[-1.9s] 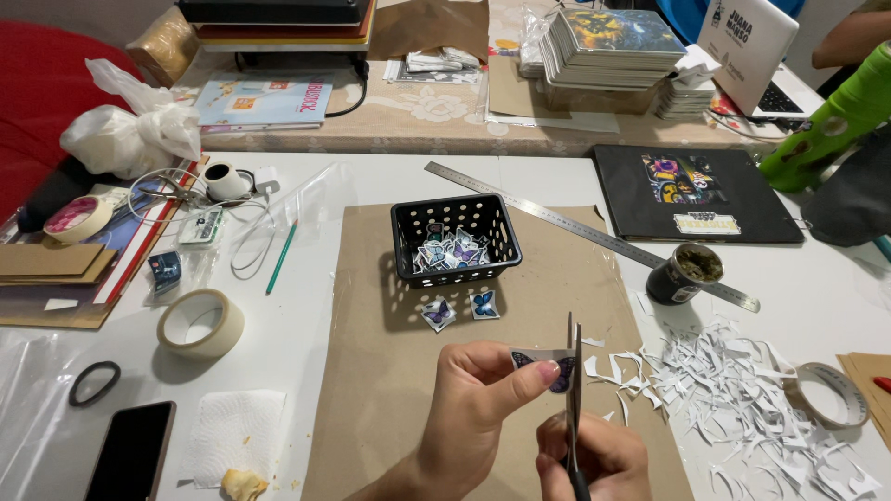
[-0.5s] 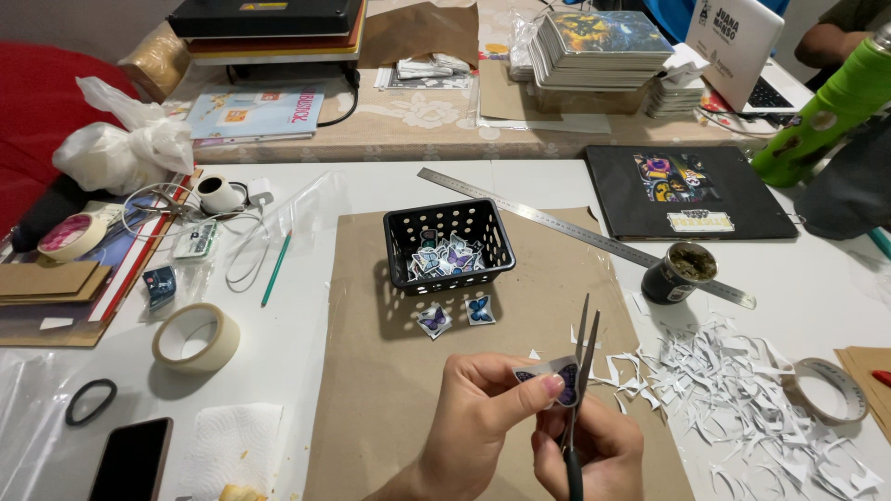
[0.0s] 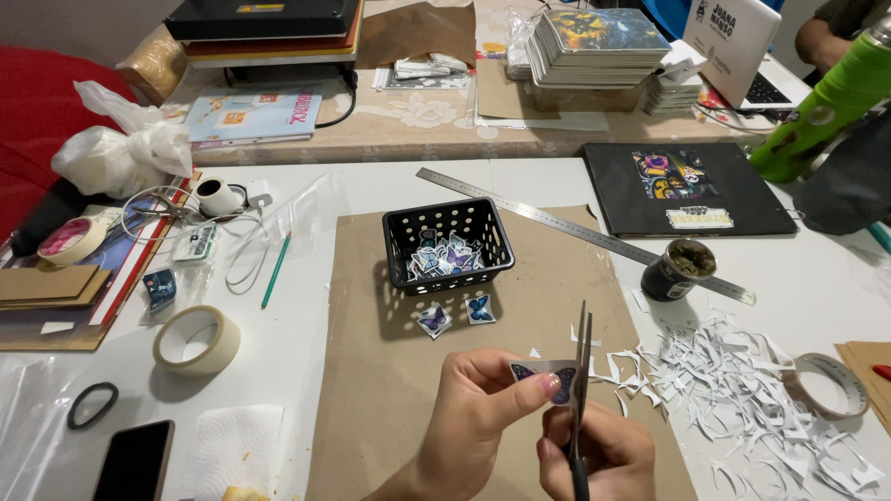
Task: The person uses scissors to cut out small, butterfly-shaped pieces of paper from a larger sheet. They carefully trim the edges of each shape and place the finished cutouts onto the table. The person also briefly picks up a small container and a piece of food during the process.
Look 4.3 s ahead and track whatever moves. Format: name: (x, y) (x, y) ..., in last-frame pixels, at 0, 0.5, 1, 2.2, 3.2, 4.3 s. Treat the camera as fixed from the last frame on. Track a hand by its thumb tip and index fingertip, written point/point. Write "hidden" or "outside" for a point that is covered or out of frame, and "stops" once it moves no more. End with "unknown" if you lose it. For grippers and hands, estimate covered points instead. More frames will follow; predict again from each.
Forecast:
black-handled scissors: (576, 422) (582, 426) (562, 409) (573, 421) (568, 424) (575, 436)
dark purple paper butterfly: (551, 380) (535, 353) (535, 351) (551, 358) (552, 371) (560, 388)
left hand: (557, 381)/(554, 393) (548, 364)/(550, 369) (548, 368)/(538, 387) (550, 370)/(549, 372) (552, 381)/(552, 380) (554, 403)/(556, 392)
right hand: (541, 442)/(562, 457) (538, 442)/(560, 451) (522, 425)/(529, 430) (540, 455)/(564, 462) (542, 458)/(559, 460) (559, 478)/(579, 481)

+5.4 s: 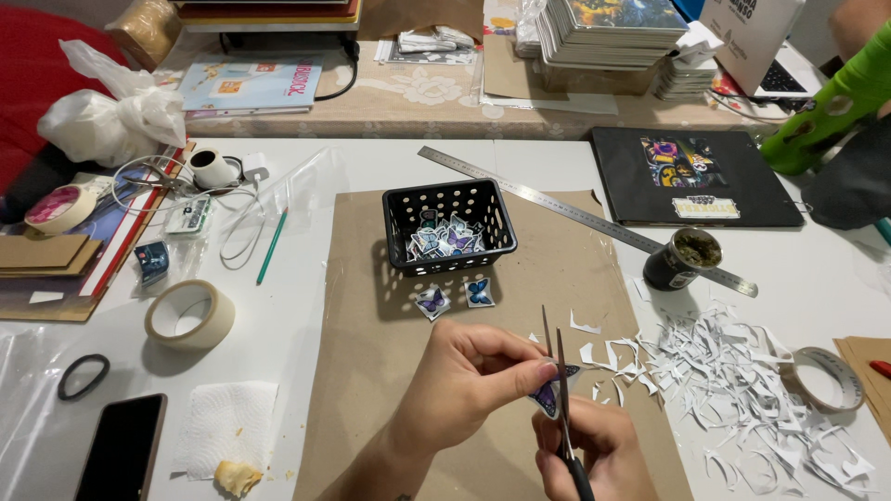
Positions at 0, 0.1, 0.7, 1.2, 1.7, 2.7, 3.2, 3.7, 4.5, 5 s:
black-handled scissors: (564, 420) (564, 420) (566, 415) (577, 414) (580, 418) stops
dark purple paper butterfly: (554, 387) (554, 387) (554, 383) (563, 383) (566, 383) (561, 386) (561, 390) (561, 396) (551, 358) (553, 354)
left hand: (552, 370)/(552, 366) (550, 370)/(550, 366) (547, 371)/(551, 366) (556, 385)/(555, 386) (555, 382)/(561, 377) (553, 379)/(557, 372) (554, 381)/(559, 374) (555, 385)/(562, 379) (555, 357)/(555, 360) (561, 366)/(559, 378)
right hand: (545, 456)/(564, 457) (544, 455)/(561, 456) (536, 447)/(561, 451) (539, 435)/(545, 417) (543, 442)/(559, 446) (552, 447)/(566, 457) (551, 444)/(557, 445) (557, 435)/(557, 434) (556, 453)/(573, 458) (554, 442)/(566, 452)

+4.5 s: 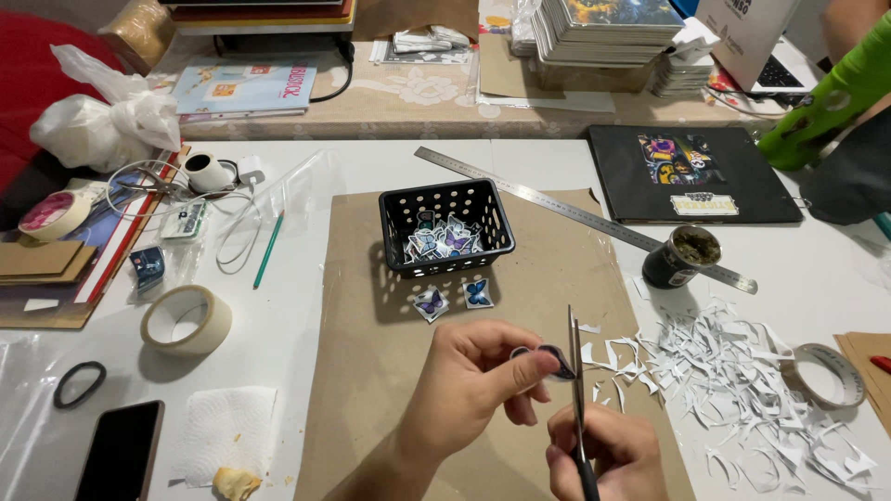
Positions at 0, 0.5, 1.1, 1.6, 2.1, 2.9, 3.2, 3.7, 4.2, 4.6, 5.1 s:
black-handled scissors: (579, 420) (586, 418) (578, 423) (579, 421) (579, 419) (581, 415) (585, 416) (586, 412) (588, 412) (557, 430) (555, 435)
dark purple paper butterfly: (548, 360) (550, 356) (549, 371) (551, 374) (552, 374) (559, 381) (562, 381) (558, 374) (524, 339) (445, 242) (425, 251)
left hand: (553, 360)/(553, 363) (559, 369)/(557, 381) (562, 380)/(546, 381) (562, 386)/(545, 386) (563, 387)/(543, 386) (567, 396)/(554, 400) (570, 396)/(559, 393) (569, 386)/(549, 380) (537, 342)/(541, 327) (437, 242)/(446, 242) (446, 310)/(430, 323)
right hand: (556, 456)/(572, 461) (553, 444)/(566, 455) (551, 459)/(573, 457) (552, 453)/(569, 454) (556, 453)/(574, 456) (554, 441)/(570, 448) (560, 443)/(557, 438) (563, 445)/(580, 452) (553, 433)/(571, 442) (563, 474)/(563, 436) (702, 372)/(714, 353)

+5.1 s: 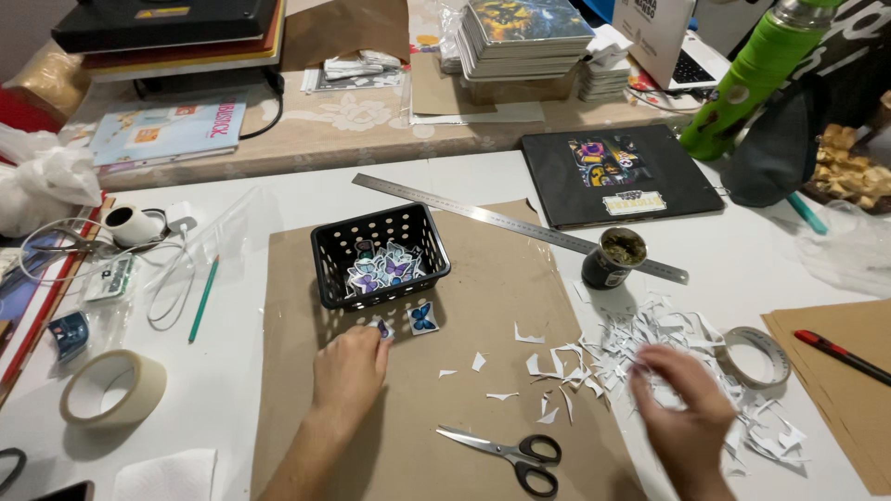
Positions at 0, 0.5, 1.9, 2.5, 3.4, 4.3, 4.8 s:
dark mate cup: (613, 259) (612, 259) (511, 472) (518, 488) (524, 466) (724, 252) (692, 274)
purple paper butterfly with white border: (383, 331) (378, 334) (378, 354) stops
left hand: (387, 340)/(373, 355) (381, 353)/(366, 334) (379, 351)/(364, 329) (371, 347)/(366, 336) (373, 346)/(369, 342) (372, 349)/(363, 335) outside/(201, 485)
right hand: (631, 374)/(639, 354) (599, 288)/(652, 241) outside/(601, 410) (630, 461)/(545, 477) outside/(584, 408) (716, 232)/(739, 250) (694, 284)/(693, 288)

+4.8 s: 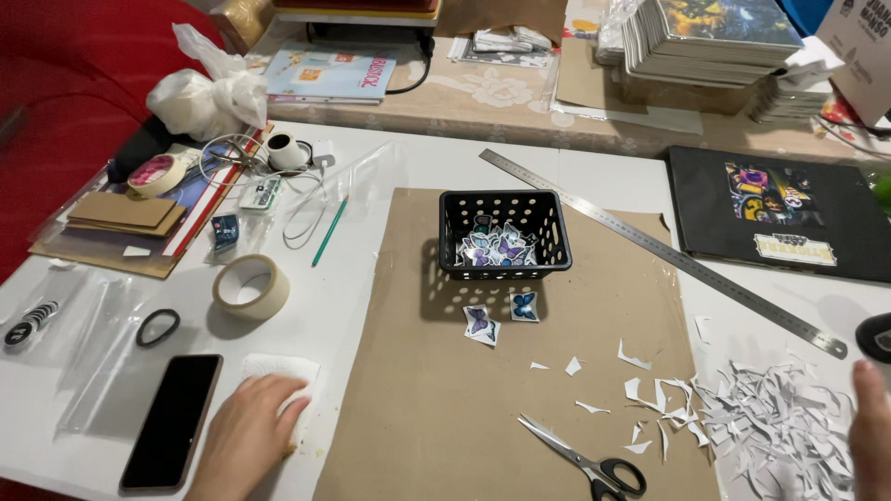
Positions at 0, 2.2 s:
left hand: (305, 401)/(304, 387) outside
right hand: (866, 351)/(859, 355) (670, 388)/(695, 366)

